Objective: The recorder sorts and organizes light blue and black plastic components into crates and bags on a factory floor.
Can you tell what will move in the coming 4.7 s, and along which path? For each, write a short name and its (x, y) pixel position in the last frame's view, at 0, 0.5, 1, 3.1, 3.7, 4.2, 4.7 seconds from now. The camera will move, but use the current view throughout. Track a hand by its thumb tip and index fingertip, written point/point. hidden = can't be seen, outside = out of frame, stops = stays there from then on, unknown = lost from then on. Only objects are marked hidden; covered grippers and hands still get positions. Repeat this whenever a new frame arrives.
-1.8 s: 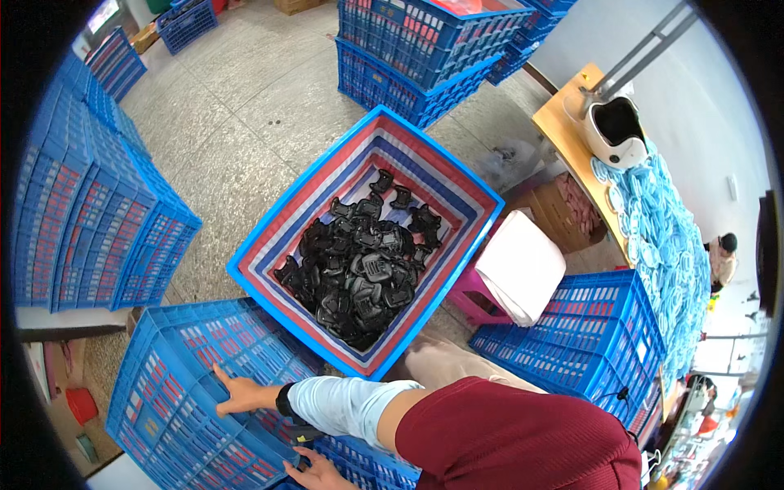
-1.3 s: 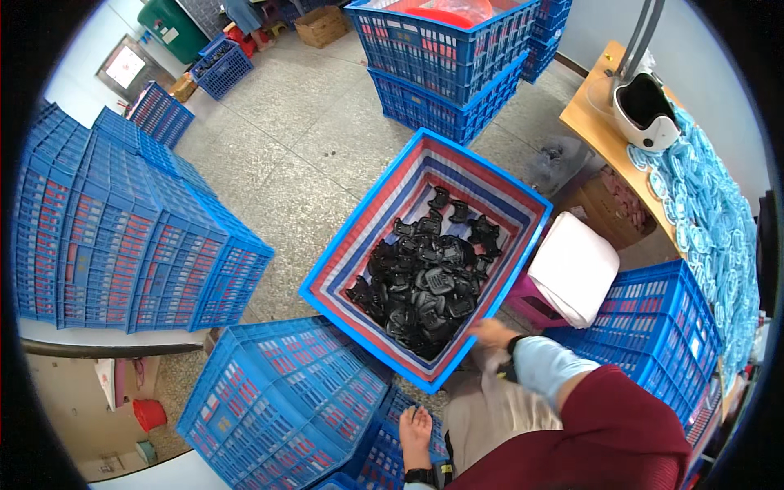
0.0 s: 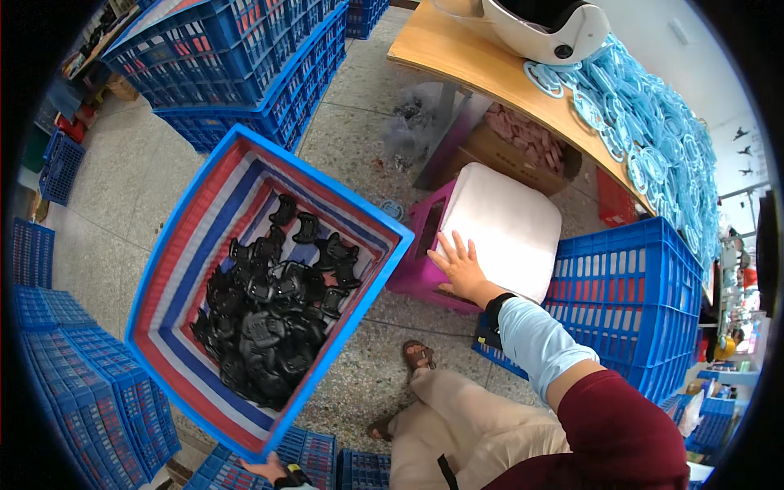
blue crate with striped liner and black parts: (267, 298) (256, 289) (248, 284) (192, 217) stops
loose clear plastic bag of small parts: hidden hidden hidden (378, 160) (391, 164) (404, 157) (404, 157)
left hand: (266, 455)/(243, 456) (292, 379)/(295, 381) (260, 383)/(263, 380) (328, 165)/(333, 154) (323, 175)/(326, 164) stops
right hand: (441, 289)/(428, 253) (397, 282)/(397, 241) (369, 288)/(379, 281) (369, 173)/(368, 168) (386, 180)/(390, 172) (388, 211)/(408, 201) (387, 223)/(413, 212)

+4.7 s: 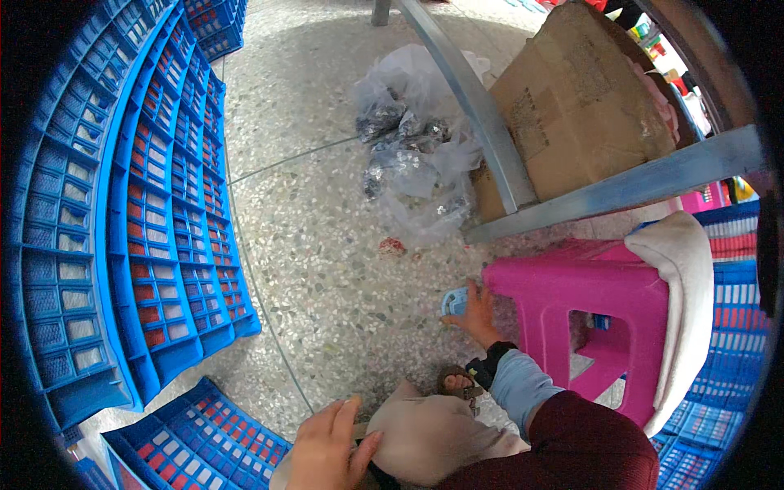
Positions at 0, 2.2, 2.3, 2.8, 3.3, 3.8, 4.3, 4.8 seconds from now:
loose clear plastic bag of small parts: (429, 211) (429, 211) (429, 211) (444, 208) (455, 202) stops
clear bag of small silver parts: (377, 180) (377, 180) (377, 180) (377, 180) (377, 180) (380, 177) (290, 302) (267, 395)
left hand: (371, 437)/(354, 403) (333, 379)/(318, 351) (335, 378)/(319, 350) (338, 408)/(318, 378) (341, 414)/(323, 386) unknown
right hand: (448, 319)/(473, 281) (451, 270)/(458, 215) (441, 251)/(445, 200) (452, 234)/(450, 223) (418, 182)/(426, 156) (394, 187)/(400, 177) (320, 304)/(316, 295) (399, 139)/(410, 133)

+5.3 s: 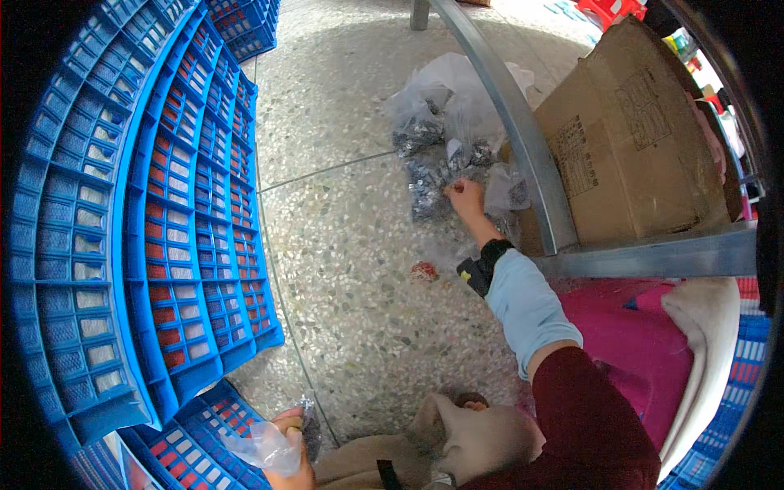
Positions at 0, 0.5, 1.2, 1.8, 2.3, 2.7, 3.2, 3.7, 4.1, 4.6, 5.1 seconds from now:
clear bag of small silver parts: (284, 441) (287, 462) (235, 419) hidden hidden hidden hidden hidden hidden hidden hidden
clear bag of dark metal parts: (429, 189) (415, 199) (171, 436) hidden hidden hidden hidden hidden hidden hidden hidden
left hand: (295, 431)/(296, 426) (302, 449)/(304, 444) (281, 392)/(290, 385) unknown
right hand: (441, 193)/(452, 191) (447, 188)/(454, 195) (393, 259)/(390, 257) unknown

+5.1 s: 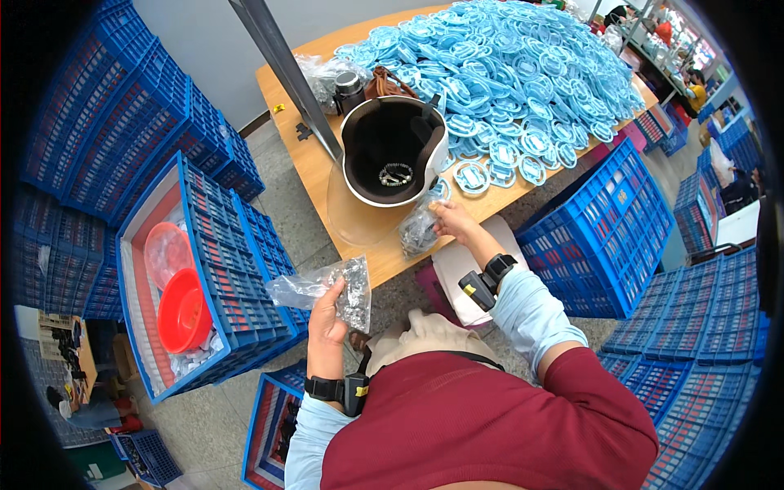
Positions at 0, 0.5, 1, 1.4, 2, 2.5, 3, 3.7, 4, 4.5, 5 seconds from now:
clear bag of small silver parts: (336, 290) (348, 290) (354, 280) (356, 279) (358, 285) (360, 285) (377, 261) (411, 220) (431, 191) (442, 164) (443, 168)
left hand: (343, 280)/(343, 269) (333, 272)/(356, 265) (329, 264)/(357, 252) (327, 265)/(352, 257) (328, 268)/(360, 258) (347, 270)/(367, 263) (383, 264)/(383, 249) (417, 218)/(420, 217) (440, 195)/(443, 193) (423, 164)/(434, 167) (430, 185)/(436, 175)
right hand: (431, 204)/(428, 208) (431, 211)/(431, 208) (443, 217)/(451, 202) (434, 229)/(449, 207) (438, 235)/(452, 213) (440, 243)/(448, 225) (436, 260)/(447, 236) (464, 224)/(465, 215) (466, 165)/(469, 140) (468, 122)/(469, 123) (468, 125)/(467, 126)

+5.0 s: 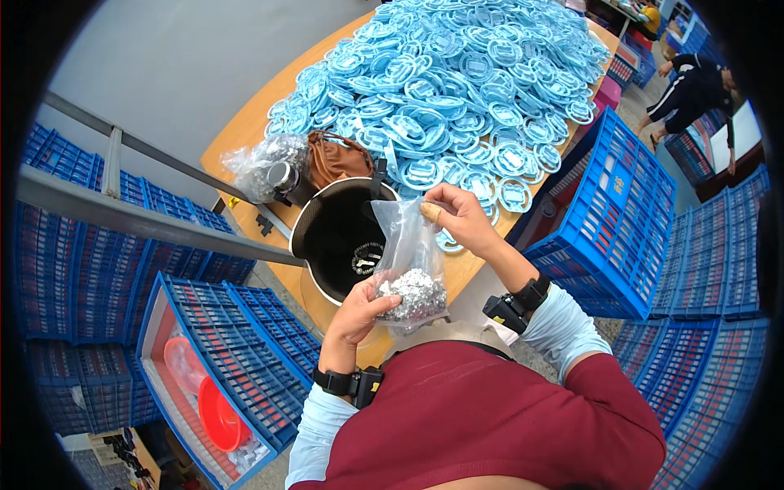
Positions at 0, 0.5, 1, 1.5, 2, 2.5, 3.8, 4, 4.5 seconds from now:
clear bag of small silver parts: (410, 272) (409, 276) (367, 299) (332, 313) (328, 305) (329, 305) (334, 300) stops
light blue round plastic frame: (514, 195) (514, 195) (514, 195) (514, 195) (514, 195) (511, 195) (512, 210) (509, 225) (462, 223)
left hand: (401, 300)/(406, 274) (402, 306)/(404, 278) (372, 305)/(379, 284) (320, 309)/(323, 303) (318, 305)/(322, 296) (319, 303)/(322, 293) (323, 301)/(325, 291) (327, 301)/(329, 283) (330, 301)/(328, 279)
right hand: (425, 209)/(424, 207) (423, 213)/(422, 210) (448, 242)/(447, 240) (485, 212)/(483, 212) (483, 205)/(482, 208) (496, 210)/(503, 213) (522, 218)/(521, 219) (523, 235)/(521, 234) (478, 228)/(478, 228)

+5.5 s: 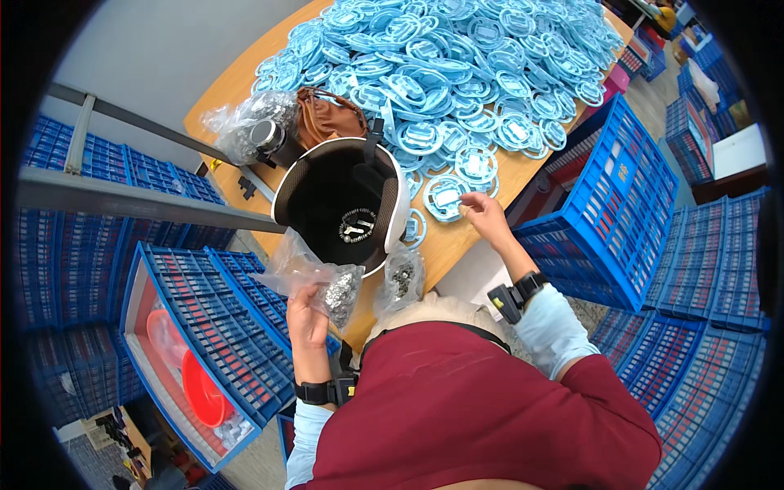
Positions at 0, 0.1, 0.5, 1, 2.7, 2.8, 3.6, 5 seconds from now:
left hand: (314, 287)/(312, 268) (313, 289)/(313, 273) (319, 289)/(318, 278) (319, 290)/(318, 278) (319, 289)/(322, 277) (319, 289)/(322, 277) (323, 288)/(325, 278) (318, 288)/(319, 278)
right hand: (463, 209)/(461, 198) (439, 233)/(434, 229) (418, 277)/(423, 275) (412, 279)/(416, 275) (415, 274)/(415, 272) (414, 272)/(415, 272) (417, 268)/(416, 270) (465, 213)/(460, 205)

